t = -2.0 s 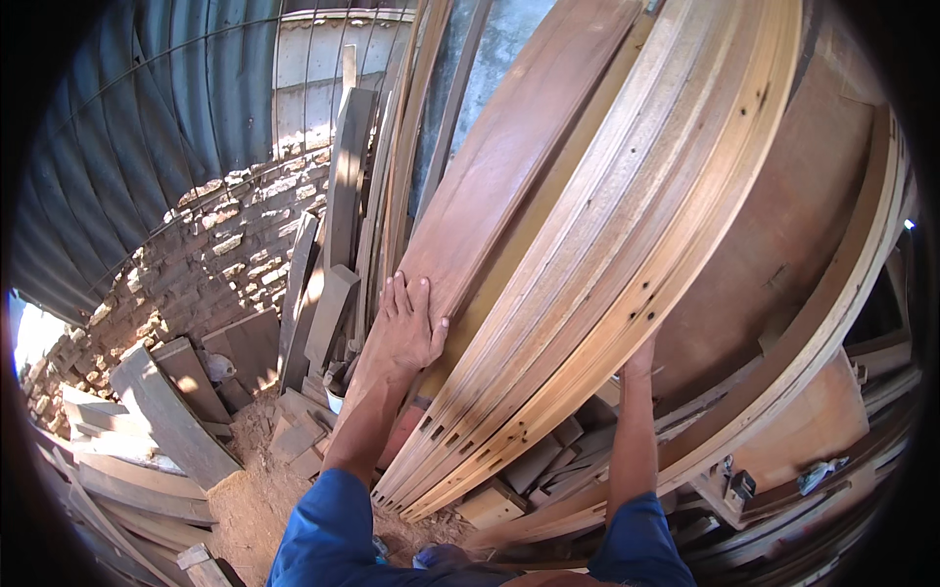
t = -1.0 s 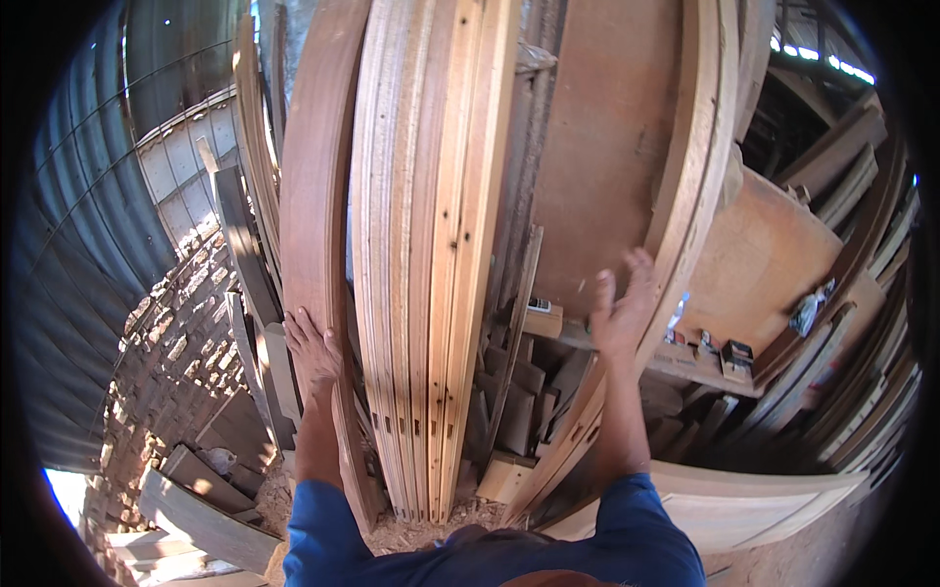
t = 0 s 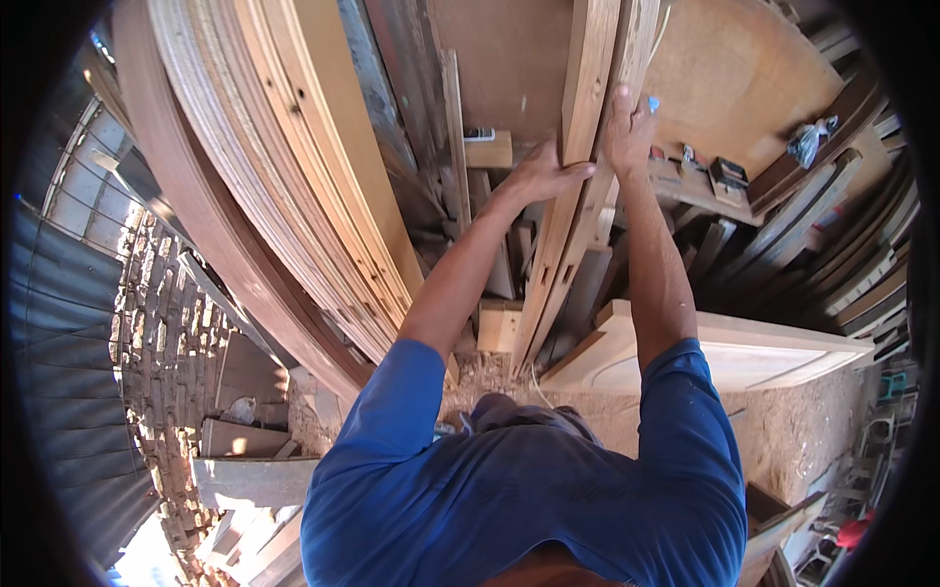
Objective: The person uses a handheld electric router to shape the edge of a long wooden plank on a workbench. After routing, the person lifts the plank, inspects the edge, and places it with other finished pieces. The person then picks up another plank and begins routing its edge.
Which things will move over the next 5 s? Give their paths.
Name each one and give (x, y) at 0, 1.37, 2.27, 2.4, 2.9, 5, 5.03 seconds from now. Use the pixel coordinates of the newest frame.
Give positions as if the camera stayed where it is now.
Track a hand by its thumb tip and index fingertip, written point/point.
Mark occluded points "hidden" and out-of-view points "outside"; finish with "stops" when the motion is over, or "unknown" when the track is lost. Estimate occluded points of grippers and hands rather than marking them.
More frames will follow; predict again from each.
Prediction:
long pale wooden plank with mortise slots: (582, 125) (422, 382) outside outside outside (543, 552) (538, 552)
left hand: (592, 174)/(560, 117) (484, 380)/(453, 365) outside outside outside (641, 541)/(644, 524) (641, 544)/(643, 527)
right hand: (616, 86)/(620, 95) (519, 345)/(505, 311) (544, 503)/(520, 472) (548, 531)/(525, 505) outside (502, 560)/(503, 560) (500, 558)/(501, 561)

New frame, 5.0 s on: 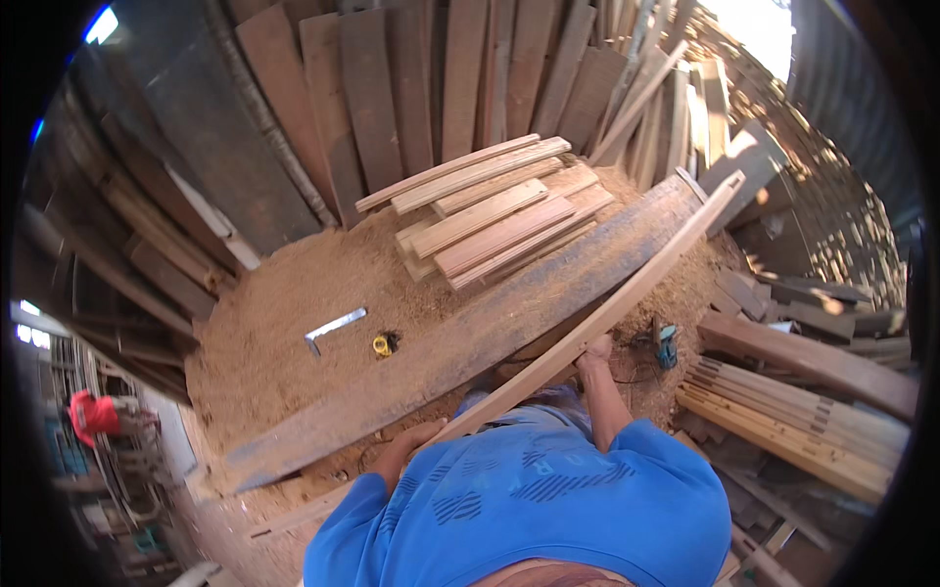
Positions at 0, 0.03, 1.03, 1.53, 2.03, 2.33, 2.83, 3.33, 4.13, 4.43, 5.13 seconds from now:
long pale wooden plank with mortise slots: (566, 352) (572, 350) (528, 335) (549, 339) (521, 360) (532, 346) (560, 267) stops
left hand: (450, 414)/(453, 426) (445, 410)/(449, 421) (420, 401)/(412, 387) (420, 410)/(419, 392) (406, 409)/(395, 387) (413, 400)/(404, 376) (433, 367)/(435, 341) (561, 324)/(567, 289) (621, 282)/(637, 242) (623, 282)/(641, 244) (620, 282)/(628, 259)
right hand: (606, 323)/(596, 318) (609, 324)/(598, 316) (559, 304)/(563, 318) (568, 317)/(575, 323) (537, 352)/(541, 353) (553, 335)/(554, 339) (562, 371)/(560, 376) (602, 398)/(598, 405) (646, 383)/(655, 378) (644, 379)/(649, 379) (681, 370)/(667, 372)

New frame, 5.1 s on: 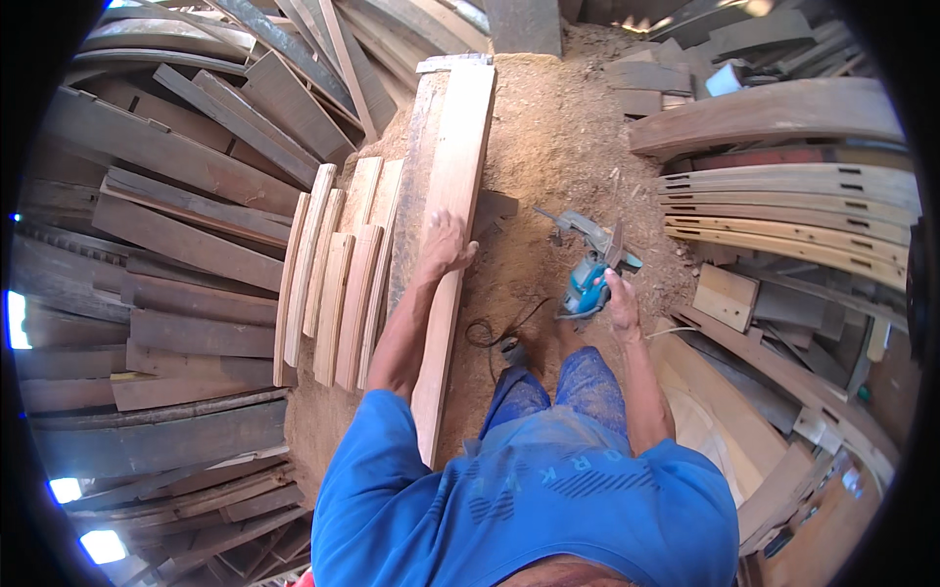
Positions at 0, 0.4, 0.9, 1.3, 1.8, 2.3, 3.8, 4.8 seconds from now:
teal electric router with wooden fence: (590, 279) (552, 364) (437, 425) (437, 435) (410, 463) (408, 451) (407, 471) (412, 481)
left hand: (468, 245)/(456, 214) (541, 383)/(547, 383) (448, 398)/(467, 370) (412, 431)/(427, 398) (401, 439)/(416, 402) (379, 446)/(395, 411) (362, 482)/(383, 439) (392, 538)/(401, 489)
right hand: (609, 273)/(597, 285) (567, 362)/(556, 366) (405, 513)/(410, 475) (421, 581)/(407, 563) (427, 502)/(406, 484) (472, 461)/(452, 449) (488, 480)/(481, 463) (496, 478)/(464, 461)

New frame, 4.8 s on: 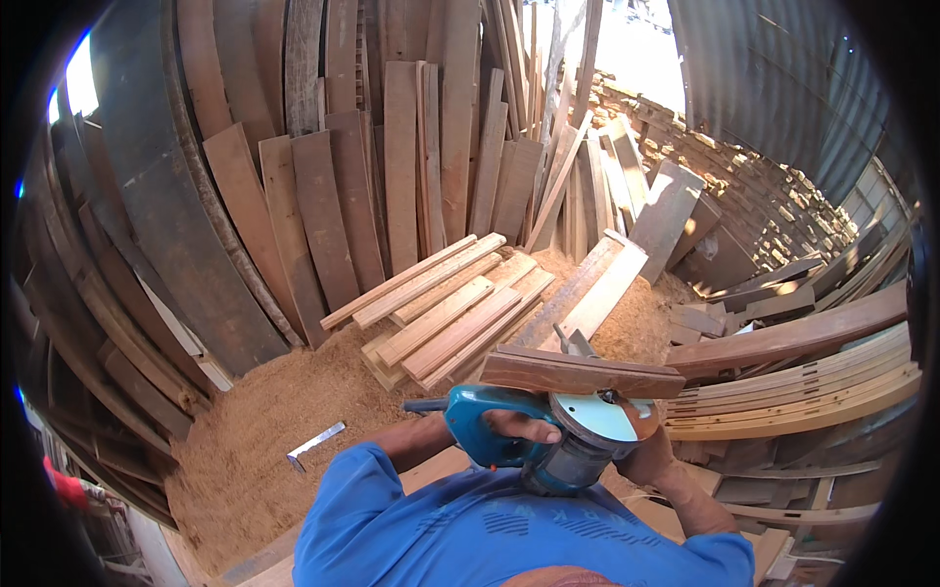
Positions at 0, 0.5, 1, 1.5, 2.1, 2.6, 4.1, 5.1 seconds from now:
teal electric router with wooden fence: (551, 426) (550, 409) (605, 395) (624, 411) (607, 389) (618, 396) (642, 293) (650, 282)
left hand: (562, 440)/(572, 407) (543, 386)/(555, 393) (612, 378)/(605, 388) (606, 429)/(605, 419) (631, 396)/(621, 388) (623, 453)/(625, 450) (576, 334)/(560, 332) (576, 332)/(562, 333)
right hand: (612, 449)/(609, 413) (601, 452)/(600, 440) (599, 415)/(585, 417) (622, 427)/(611, 428) (632, 395)/(618, 396) (622, 393)/(628, 391) (628, 311)/(634, 310) (637, 297)/(639, 299)

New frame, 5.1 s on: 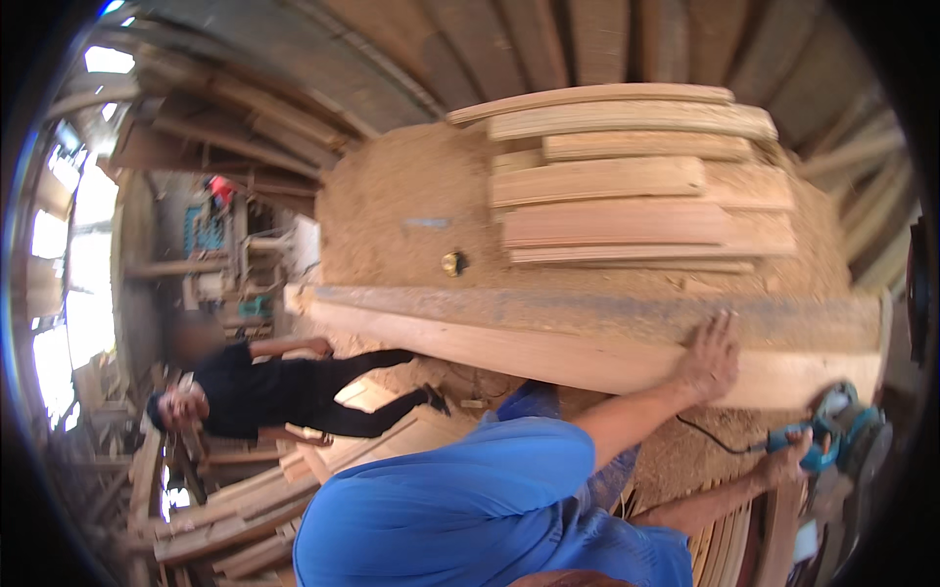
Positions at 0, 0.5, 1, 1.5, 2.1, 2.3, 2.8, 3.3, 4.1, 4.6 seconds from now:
teal electric router with wooden fence: (837, 436) (792, 493) (733, 448) (711, 416) (704, 422) stops
left hand: (734, 361)/(728, 338) (718, 347)/(717, 323) (709, 335)/(712, 310) (706, 336)/(709, 308) (723, 345)/(736, 305) (643, 348)/(674, 321) (595, 372)/(629, 353) (600, 368)/(634, 348) (597, 378)/(623, 365) (493, 424)/(527, 422)
right hand: (809, 432)/(812, 429) (780, 509)/(788, 503) (736, 468)/(735, 463) (699, 433)/(697, 425) (671, 424)/(678, 423) (638, 428)/(635, 426) (632, 437)/(627, 436) (628, 442)/(624, 438) (626, 439)/(627, 436) (520, 460)/(534, 443)

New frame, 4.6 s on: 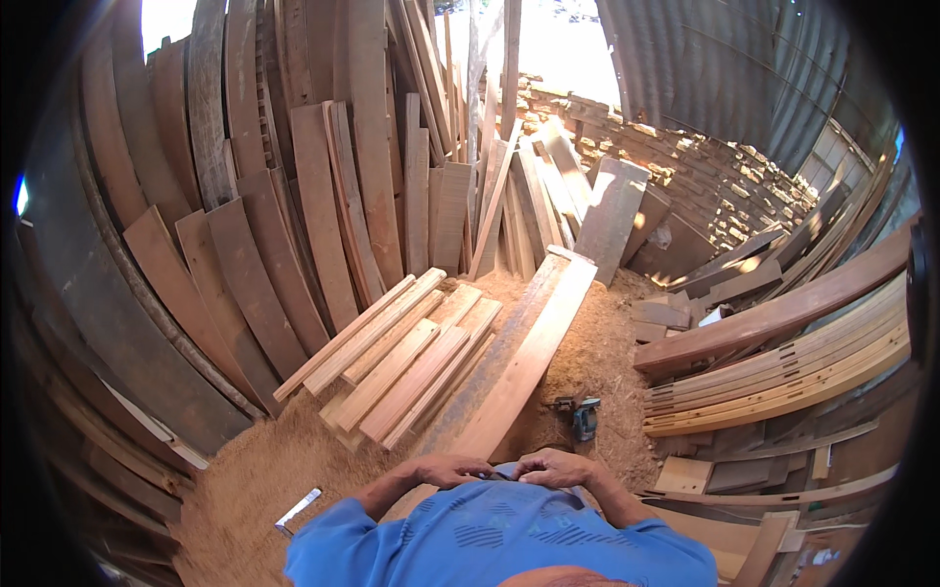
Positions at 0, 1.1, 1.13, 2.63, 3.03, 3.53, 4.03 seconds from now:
left hand: (485, 489)/(498, 477) (490, 492)/(495, 487) (490, 491)/(494, 487) (471, 467)/(460, 469) (455, 473)/(448, 481) (464, 464)/(460, 473) (465, 463)/(462, 473)
right hand: (524, 481)/(516, 476) (528, 459)/(525, 469) (524, 465)/(522, 473) (550, 469)/(549, 470) stops

